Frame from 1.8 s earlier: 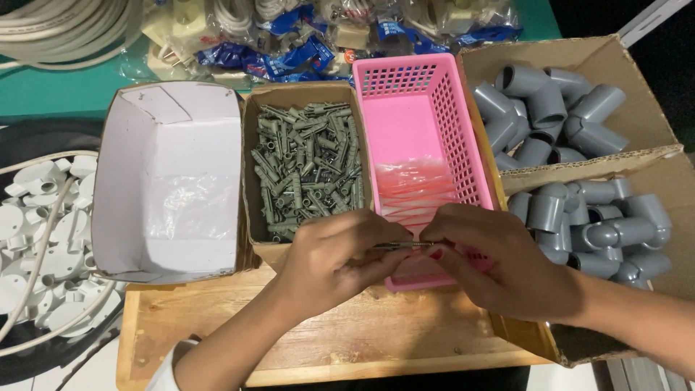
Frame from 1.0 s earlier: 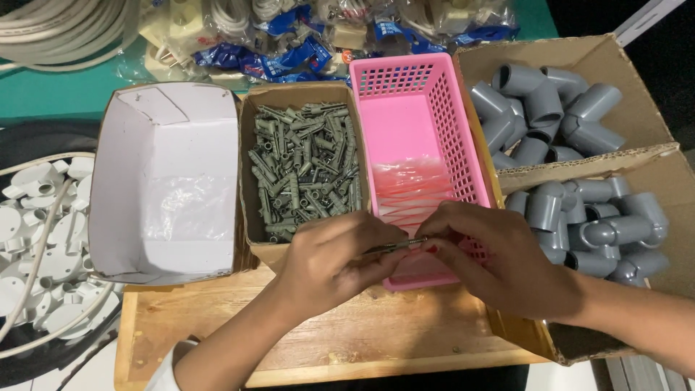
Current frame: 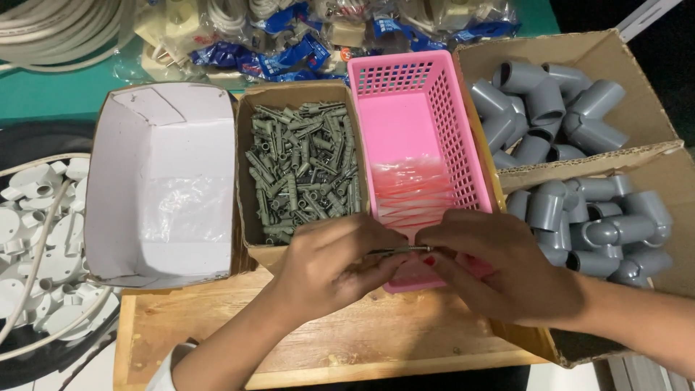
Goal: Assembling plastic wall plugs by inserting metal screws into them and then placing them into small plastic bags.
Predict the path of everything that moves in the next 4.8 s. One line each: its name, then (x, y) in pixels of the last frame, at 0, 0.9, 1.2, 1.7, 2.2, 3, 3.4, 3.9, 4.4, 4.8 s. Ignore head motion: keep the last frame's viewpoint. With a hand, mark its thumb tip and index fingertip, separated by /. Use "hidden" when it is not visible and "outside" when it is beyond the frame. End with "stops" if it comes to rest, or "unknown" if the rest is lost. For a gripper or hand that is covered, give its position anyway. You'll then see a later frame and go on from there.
gray-green plastic wall plug: (388, 252) (387, 256) (389, 264) (351, 329) (331, 304) (323, 314) stops
metal screw: (420, 249) (420, 254) (426, 253) hidden hidden (349, 312) stops
gray-green plastic wall plug: hidden hidden hidden hidden hidden hidden (289, 162) (291, 149) (258, 133) (252, 128)
left hand: (407, 260)/(393, 248) (408, 258)/(402, 250) (416, 271)/(409, 252) (309, 188)/(303, 146) (322, 200)/(325, 168) (236, 177)/(273, 139) (256, 181)/(281, 127) (274, 156)/(291, 138) (257, 151)/(264, 124) (261, 152)/(261, 121)
right hand: (430, 255)/(421, 250) (421, 262)/(423, 260) (429, 256)/(424, 257) (377, 326)/(372, 313) (367, 304)/(363, 300) (309, 226)/(287, 184) (289, 183)/(286, 148) (343, 150)/(315, 149) (322, 181)/(314, 177) (298, 137)/(274, 126)

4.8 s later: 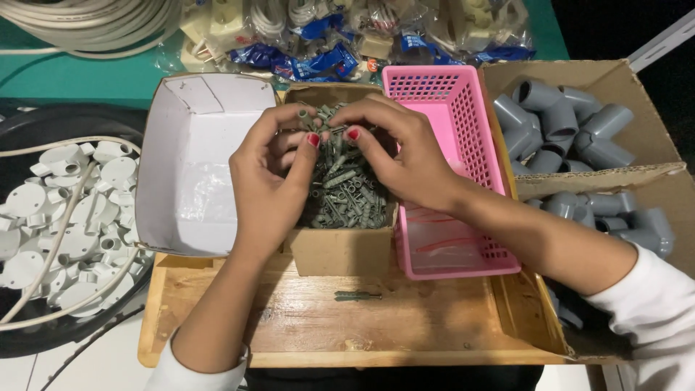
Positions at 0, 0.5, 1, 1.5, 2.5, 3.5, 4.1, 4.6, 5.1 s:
gray-green plastic wall plug: (306, 117) (321, 131) (325, 135) (324, 139) (315, 142) (317, 146) stops
metal screw: (338, 128) (351, 123) (349, 126) (355, 121) (343, 128) (348, 131) (344, 140) (348, 139) (350, 137)
left hand: (310, 140)/(315, 111) (315, 139)/(324, 125) (319, 142)/(331, 125) (327, 145)/(336, 127) (327, 143)/(328, 131) (332, 144)/(333, 133) (333, 146)/(334, 135) (336, 149)/(337, 135) (333, 144)/(334, 135)
right hand: (347, 128)/(327, 117) (368, 120)/(353, 107) (366, 123)/(347, 123) (361, 121)/(363, 92) (352, 127)/(347, 119) (356, 132)/(348, 125) (354, 131)/(369, 154) (349, 136)/(345, 133) (353, 137)/(350, 138)

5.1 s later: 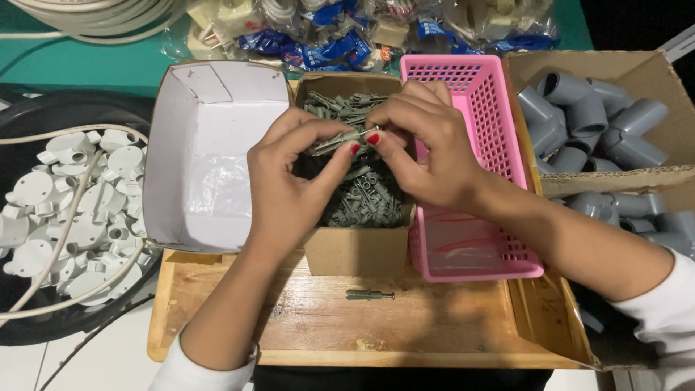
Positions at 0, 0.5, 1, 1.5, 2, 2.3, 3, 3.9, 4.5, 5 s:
gray-green plastic wall plug: (336, 142) (342, 147) (336, 139) (350, 146) (349, 152) (401, 221) outside (362, 303) stops
metal screw: (368, 133) (369, 140) (365, 129) (373, 138) (381, 141) (439, 213) outside (385, 309) stops
left hand: (352, 140)/(353, 130) (362, 147)/(360, 131) (352, 137)/(353, 128) (360, 144)/(361, 133) (362, 147)/(363, 138) (429, 230)/(420, 214) outside (337, 335)/(314, 317) (348, 337)/(333, 312) (355, 339)/(345, 308)
right hand: (372, 133)/(368, 133) (373, 127)/(408, 160) (376, 126)/(370, 127) (378, 123)/(405, 156) (415, 92)/(386, 143) (410, 109)/(384, 147) outside/(422, 380) (388, 318)/(384, 306) (391, 318)/(389, 307) (389, 318)/(391, 293)

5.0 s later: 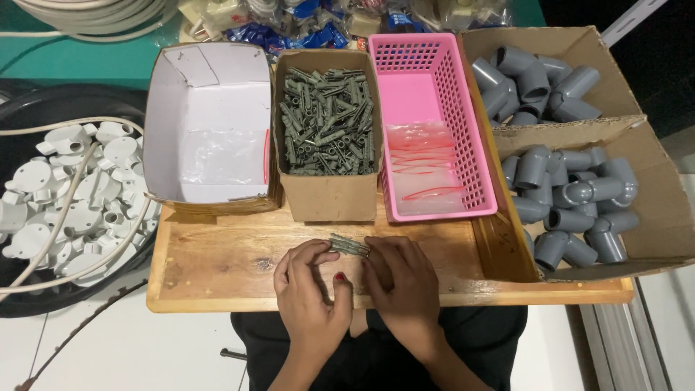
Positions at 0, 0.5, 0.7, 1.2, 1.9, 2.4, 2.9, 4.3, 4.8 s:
gray-green plastic wall plug: hidden hidden hidden hidden (322, 85) (287, 44) (298, 52) (301, 56) (301, 58)
left hand: (336, 278)/(326, 250) (298, 277)/(290, 260) (308, 165)/(312, 146) (292, 88)/(319, 71) (329, 97)/(344, 79) (286, 56)/(293, 41) (297, 65)/(304, 51) (300, 67)/(309, 54) (300, 68)/(310, 56)
right hand: (367, 261)/(368, 239) (426, 344)/(408, 325) (447, 352)/(423, 325) (345, 114)/(325, 84) (334, 90)/(328, 78) (336, 129)/(313, 111) (341, 136)/(325, 119) (352, 118)/(338, 103) (346, 112)/(337, 107)

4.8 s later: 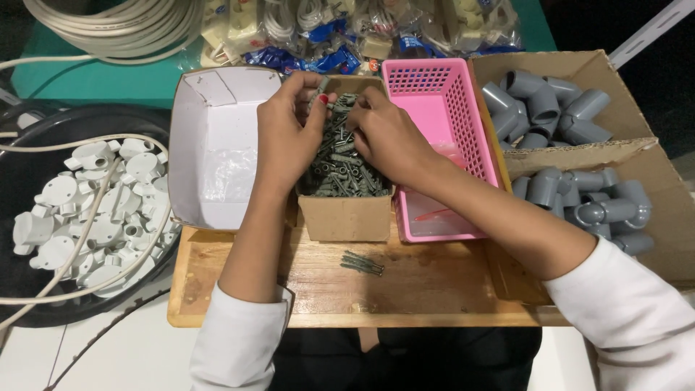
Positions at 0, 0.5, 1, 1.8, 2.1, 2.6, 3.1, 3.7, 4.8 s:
gray-green plastic wall plug: (320, 88) (320, 91) (319, 91) (321, 97) (321, 96) (321, 95) (322, 97) (329, 99) (334, 88)
metal screw: hidden hidden hidden hidden hidden hidden (344, 104) (367, 86) (367, 84)
left hand: (320, 98)/(329, 86) (321, 99)/(330, 86) (318, 99)/(327, 88) (316, 106)/(330, 96) (317, 107)/(329, 96) (316, 107)/(328, 96) (318, 107)/(330, 97) (320, 106)/(335, 98) (331, 106)/(335, 101)
right hand: (360, 135)/(352, 130) (359, 126)/(343, 119) (344, 125)/(333, 100) (380, 125)/(357, 95) (386, 130)/(341, 123) (357, 132)/(349, 132) (353, 115)/(347, 115) (362, 87)/(345, 72) (385, 93)/(376, 102)

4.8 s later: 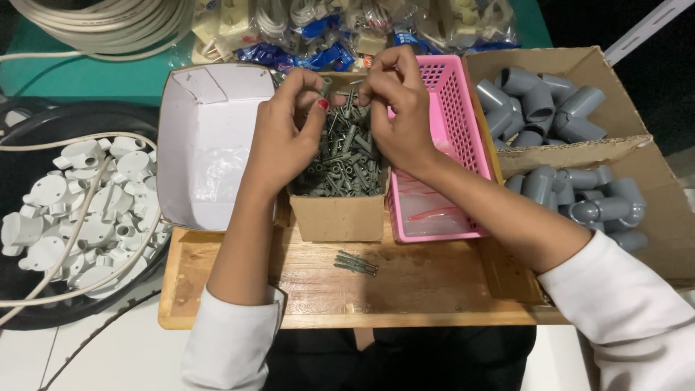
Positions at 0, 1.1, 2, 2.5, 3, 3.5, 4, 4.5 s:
gray-green plastic wall plug: (324, 87) (326, 103) (329, 109) (335, 109) (337, 109) (339, 112) (337, 119) (337, 114)
metal screw: (357, 83) hidden (347, 100) (353, 98) (341, 94) (346, 99) hidden hidden
left hand: (321, 105)/(324, 100) (324, 110)/(337, 96) (321, 112)/(338, 104) (324, 114)/(337, 104) (333, 118)/(342, 114) (330, 120)/(341, 113) (331, 126)/(342, 119) (332, 118)/(341, 113)
right hand: (376, 92)/(367, 101) (332, 128)/(328, 77) (362, 95)/(349, 93) (358, 102)/(344, 94) (349, 103)/(343, 86) (352, 101)/(341, 80) (346, 103)/(359, 116) (348, 97)/(343, 109)

